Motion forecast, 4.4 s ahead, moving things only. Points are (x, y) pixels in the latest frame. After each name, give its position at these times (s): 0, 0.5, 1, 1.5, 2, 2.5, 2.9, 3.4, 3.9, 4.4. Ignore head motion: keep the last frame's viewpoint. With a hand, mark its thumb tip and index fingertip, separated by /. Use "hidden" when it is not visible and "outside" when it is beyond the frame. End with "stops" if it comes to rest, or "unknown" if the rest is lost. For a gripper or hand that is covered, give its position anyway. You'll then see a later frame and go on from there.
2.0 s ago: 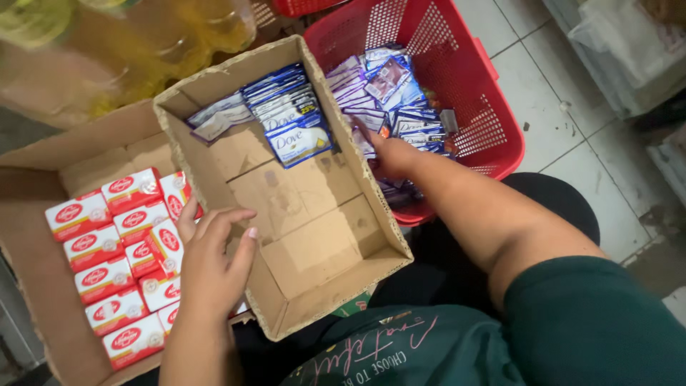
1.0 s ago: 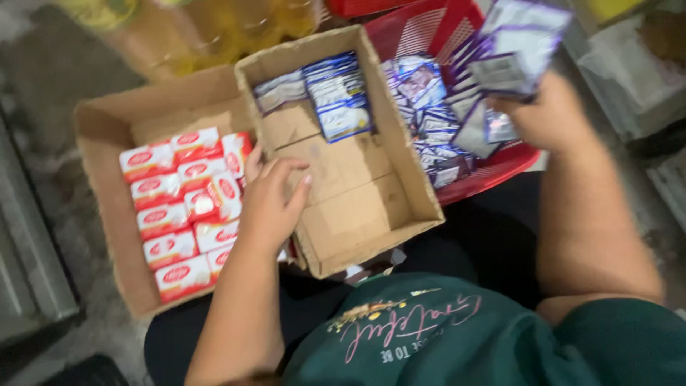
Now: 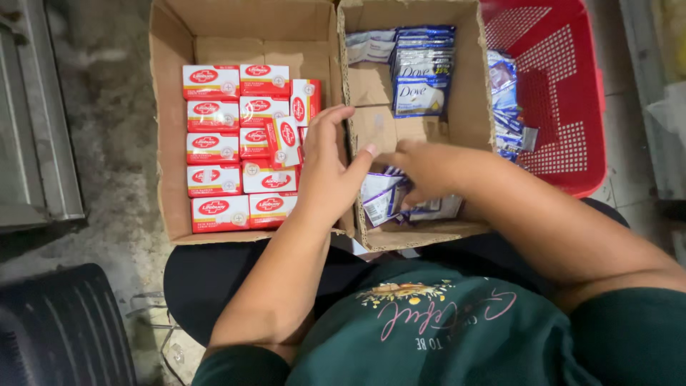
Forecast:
purple and white Dove sachet: hidden hidden hidden (381, 170) (400, 148) (403, 132) (391, 113) (375, 55) (371, 50) (372, 44)
left hand: (370, 149)/(347, 111) (366, 163)/(348, 111) (368, 164)/(352, 115) (367, 163)/(354, 112) (377, 152)/(370, 148) (383, 152)/(366, 148) (380, 155)/(368, 136) (379, 168)/(354, 110) stops
right hand: (408, 212)/(377, 163) (387, 169)/(374, 143) (376, 172)/(369, 143) (375, 178)/(377, 161) (431, 132)/(427, 126) (409, 160)/(397, 145) (426, 124)/(422, 117) (397, 52)/(399, 45) (395, 65)/(385, 53) (394, 87)/(366, 67)

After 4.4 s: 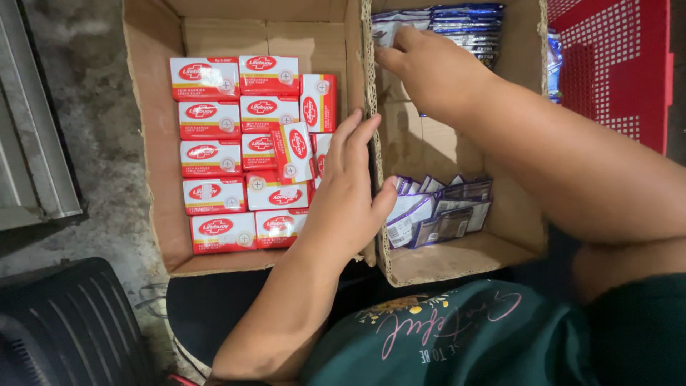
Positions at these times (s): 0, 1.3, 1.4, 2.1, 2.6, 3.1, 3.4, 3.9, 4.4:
purple and white Dove sachet: (390, 35) (390, 54) (390, 54) hidden hidden hidden hidden hidden hidden
purple and white Dove sachet: hidden (422, 200) (414, 193) (381, 41) (395, 50) (395, 50) (395, 50) (395, 50) hidden
purple and white Dove sachet: hidden hidden hidden hidden (404, 184) (428, 216) (415, 184) (425, 67) (384, 48)
left hand: (393, 181)/(373, 117) (406, 188)/(397, 180) (404, 188)/(399, 174) (388, 177)/(373, 121) (389, 176)/(378, 119) (386, 160)/(388, 138) (401, 174)/(394, 164) (394, 175)/(367, 116) (389, 172)/(374, 116)
right hand: (412, 79)/(379, 55) (443, 207)/(438, 169) (444, 180)/(439, 161) (395, 44)/(398, 23) (411, 199)/(395, 166) (463, 218)/(461, 214) (465, 198)/(457, 186) (455, 68)/(464, 53) (386, 46)/(395, 26)

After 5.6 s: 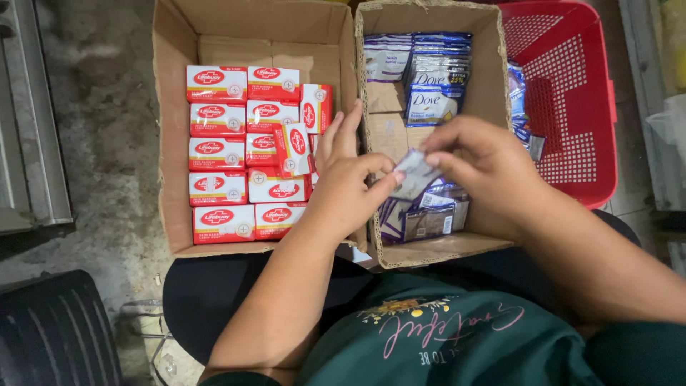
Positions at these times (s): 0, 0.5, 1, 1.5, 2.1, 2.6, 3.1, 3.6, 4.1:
purple and white Dove sachet: (414, 175) (407, 167) (397, 81) (385, 67) (394, 69) (394, 69) (394, 69) hidden hidden
purple and white Dove sachet: hidden hidden hidden hidden hidden (412, 161) (409, 123) (387, 71) (393, 70)
left hand: (400, 181)/(391, 175) (405, 172)/(394, 163) (394, 174)/(377, 124) (391, 174)/(376, 122) (389, 169)/(378, 119) (409, 176)/(400, 156) (399, 176)/(381, 123) (396, 173)/(377, 116) (394, 167)/(393, 126)
right hand: (432, 166)/(430, 146) (426, 179)/(409, 145) (425, 80)/(421, 74) (401, 67)/(402, 53) (417, 176)/(401, 158) (452, 163)/(446, 152) (430, 122)/(428, 110) (397, 67)/(401, 54) (410, 187)/(403, 178)

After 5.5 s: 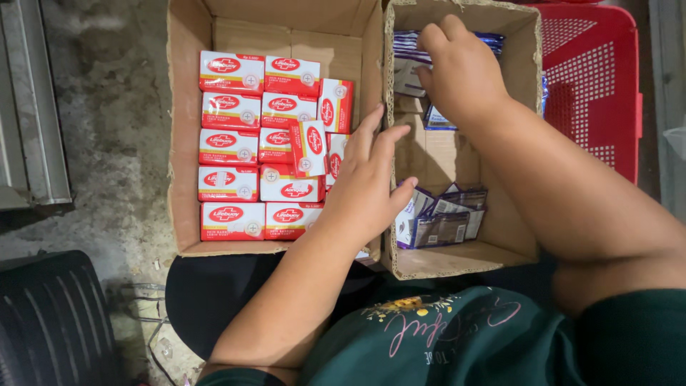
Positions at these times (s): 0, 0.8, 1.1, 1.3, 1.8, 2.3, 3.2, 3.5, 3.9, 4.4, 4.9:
purple and white Dove sachet: hidden (429, 168) (434, 180) (424, 169) (408, 79) (416, 80) (416, 80) (416, 80) (416, 80) hidden hidden
purple and white Dove sachet: hidden hidden hidden hidden hidden hidden (415, 207) (441, 177) (431, 138) (409, 85) (417, 84)
left hand: (413, 184)/(403, 128) (423, 193)/(415, 172) (418, 186)/(411, 174) (416, 190)/(414, 164) (414, 187)/(412, 149) (413, 187)/(412, 149) (422, 184)/(415, 155) (425, 187)/(410, 148) (414, 182)/(404, 132) (413, 181)/(405, 126) (410, 182)/(404, 126)
right hand: (423, 71)/(426, 46) (466, 172)/(463, 159) (451, 169)/(444, 149) (453, 153)/(447, 144) (413, 76)/(415, 65) (419, 130)/(403, 104) (426, 199)/(418, 185) (470, 174)/(469, 163) (451, 137)/(449, 125) (418, 82)/(417, 66) (422, 121)/(400, 98)

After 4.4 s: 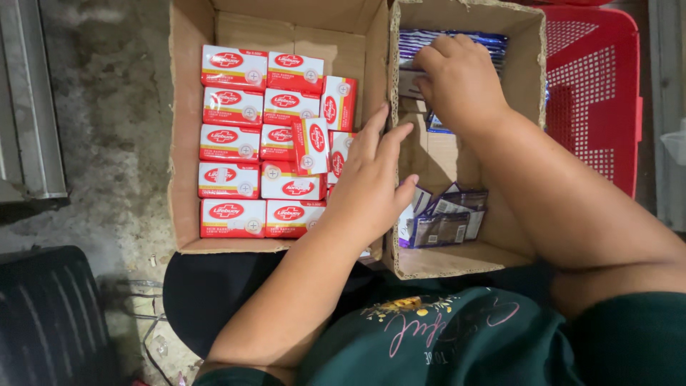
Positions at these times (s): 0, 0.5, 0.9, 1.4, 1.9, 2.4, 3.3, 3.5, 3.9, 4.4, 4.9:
purple and white Dove sachet: hidden hidden hidden (438, 183) (426, 147) (409, 88) (418, 87) (418, 87) (418, 87) (418, 87) hidden
purple and white Dove sachet: hidden hidden hidden hidden hidden hidden hidden hidden (430, 174) (430, 119) (409, 91)
left hand: (413, 181)/(406, 125) (411, 181)/(406, 125) (411, 180)/(406, 127) (424, 190)/(414, 166) (414, 191)/(411, 150) (415, 185)/(409, 141) (413, 186)/(411, 144) (412, 184)/(408, 142) (424, 189)/(411, 147) (417, 186)/(395, 113) (415, 183)/(394, 109)
right hand: (419, 82)/(419, 67) (422, 121)/(401, 98) (422, 184)/(418, 162) (452, 178)/(447, 166) (445, 142)/(440, 131) (413, 90)/(419, 68) (423, 159)/(415, 136) (416, 200)/(402, 179) (455, 171)/(454, 163) (450, 120)/(452, 109) (414, 90)/(416, 71)

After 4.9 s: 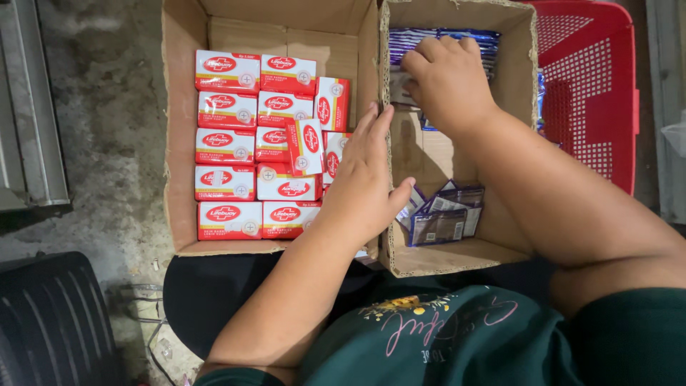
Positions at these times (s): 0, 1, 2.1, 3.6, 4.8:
purple and white Dove sachet: hidden hidden (430, 161) (402, 90) (411, 93)
left hand: (411, 181)/(386, 107) (409, 183)/(389, 111) (410, 184)/(409, 163) (412, 187)/(396, 121) (413, 186)/(396, 123)
right hand: (408, 88)/(410, 69) (425, 127)/(401, 101) (462, 166)/(459, 127) (406, 123)/(395, 108) (472, 199)/(462, 185)

